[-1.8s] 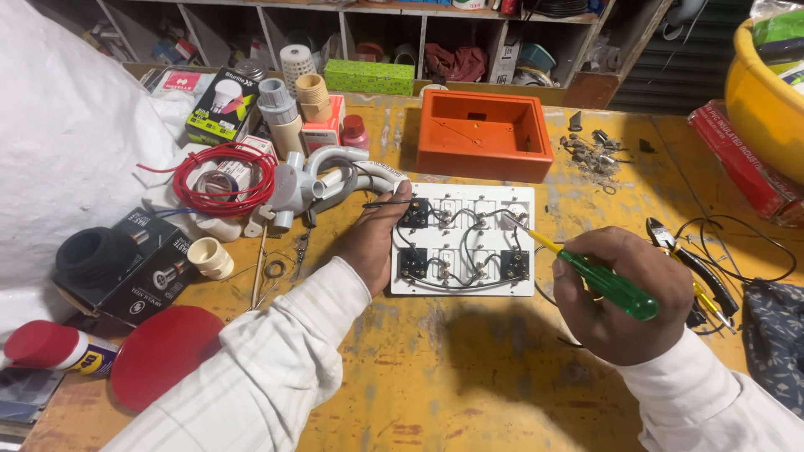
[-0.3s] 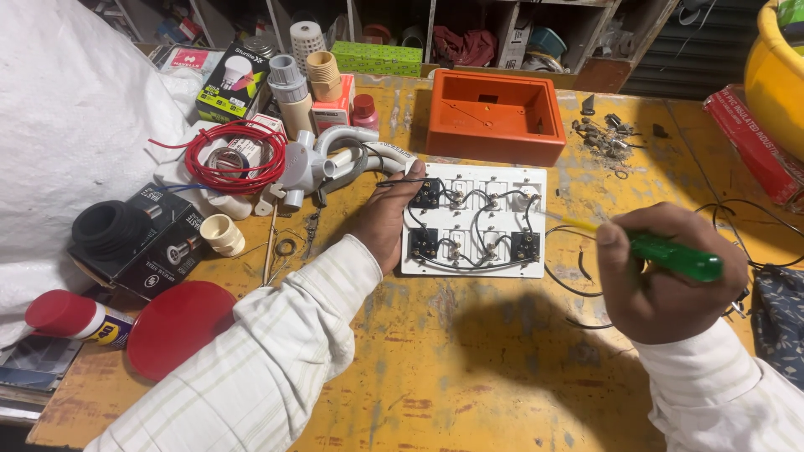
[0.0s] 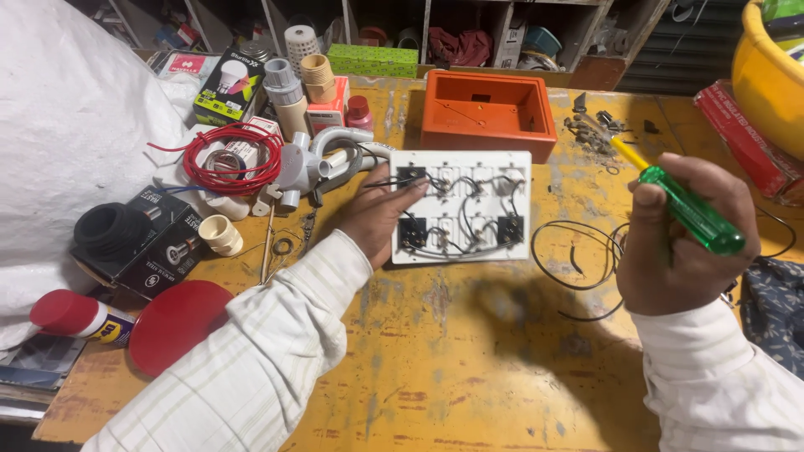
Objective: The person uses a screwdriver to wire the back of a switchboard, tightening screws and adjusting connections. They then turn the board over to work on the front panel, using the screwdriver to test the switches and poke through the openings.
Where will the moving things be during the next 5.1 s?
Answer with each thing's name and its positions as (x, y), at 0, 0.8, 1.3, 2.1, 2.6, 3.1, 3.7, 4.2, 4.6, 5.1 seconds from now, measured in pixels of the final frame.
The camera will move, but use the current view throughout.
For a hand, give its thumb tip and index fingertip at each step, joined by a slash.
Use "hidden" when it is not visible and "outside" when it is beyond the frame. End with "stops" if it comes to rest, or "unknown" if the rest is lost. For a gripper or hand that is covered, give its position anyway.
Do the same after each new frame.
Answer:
white switchboard panel: (460, 206) (415, 142) (519, 246) (489, 255) (476, 244) (477, 251) (470, 243) stops
green-handled screwdriver: (672, 195) (722, 182) (718, 182) (557, 218) (560, 222) (597, 203) (487, 263) (513, 240) (546, 226) (503, 254)
yellow-sleeved screwdriver shaft: (613, 142) (724, 91) (722, 94) (522, 188) (523, 172) (525, 152) (441, 211) (354, 161) (457, 217) (468, 250)
left hand: (423, 187)/(425, 173) (376, 143)/(369, 114) (476, 286)/(499, 261) (437, 258)/(415, 246) (418, 226)/(409, 217) (413, 214)/(412, 217) (456, 238)/(471, 230) (362, 161)/(384, 156) (419, 230)/(440, 211) (444, 259)/(462, 244)
right hand: (644, 186)/(667, 172) (696, 172)/(701, 161) (698, 174)/(699, 150) (542, 231)/(545, 208) (535, 239)/(540, 213) (601, 206)/(610, 186) (488, 282)/(488, 270) (510, 257)/(509, 243) (540, 238)/(546, 217) (511, 269)/(509, 246)

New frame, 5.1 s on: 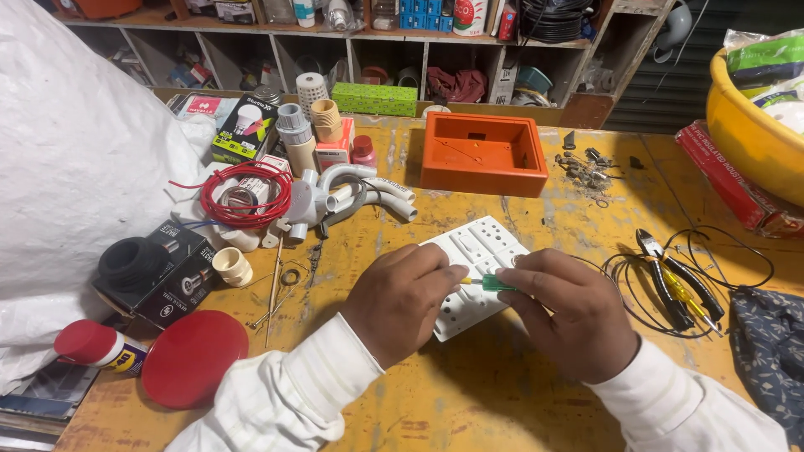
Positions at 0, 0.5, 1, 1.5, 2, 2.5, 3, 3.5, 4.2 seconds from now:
white switchboard panel: (475, 270) (475, 270) (476, 274) (460, 262) (458, 300) (464, 354) (438, 287) (429, 300) (446, 314)
green-handled screwdriver: (499, 284) (531, 265) (533, 245) (586, 229) (616, 248) (537, 282) (519, 297) (522, 294) (549, 269)
yellow-sleeved screwdriver shaft: (466, 280) (480, 251) (490, 202) (556, 159) (632, 186) (513, 228) (515, 233) (517, 237) (522, 209)
left hand: (444, 288)/(460, 274) (425, 245)/(411, 217) (421, 270)/(406, 243) (409, 248)/(413, 225) (402, 237)/(416, 232) (398, 221)/(418, 220) (399, 233)/(407, 207) (397, 236)/(405, 215) (422, 247)/(435, 229)
right hand: (507, 298)/(504, 276) (535, 272)/(534, 259) (549, 245)/(527, 245) (603, 226)/(607, 233) (582, 230)/(590, 228) (507, 290)/(497, 292) (497, 286)/(488, 286) (494, 293)/(486, 274) (535, 282)/(538, 233)

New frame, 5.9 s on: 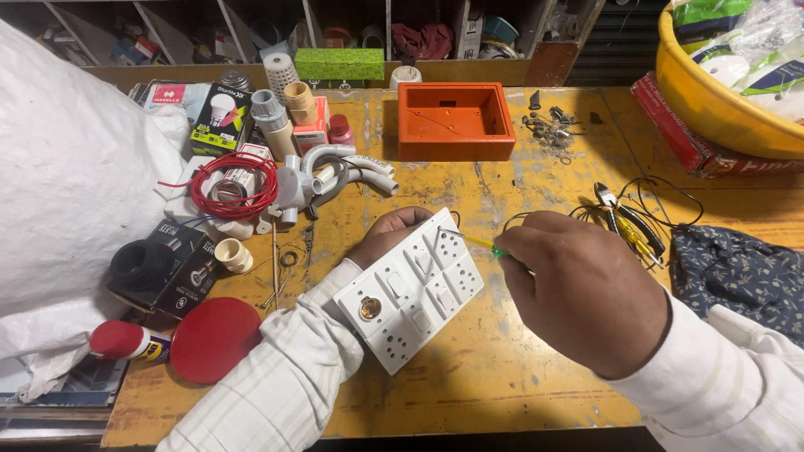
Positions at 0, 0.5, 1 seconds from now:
right hand: (507, 263)/(504, 258) (522, 280)/(510, 278) (515, 281)/(504, 270)

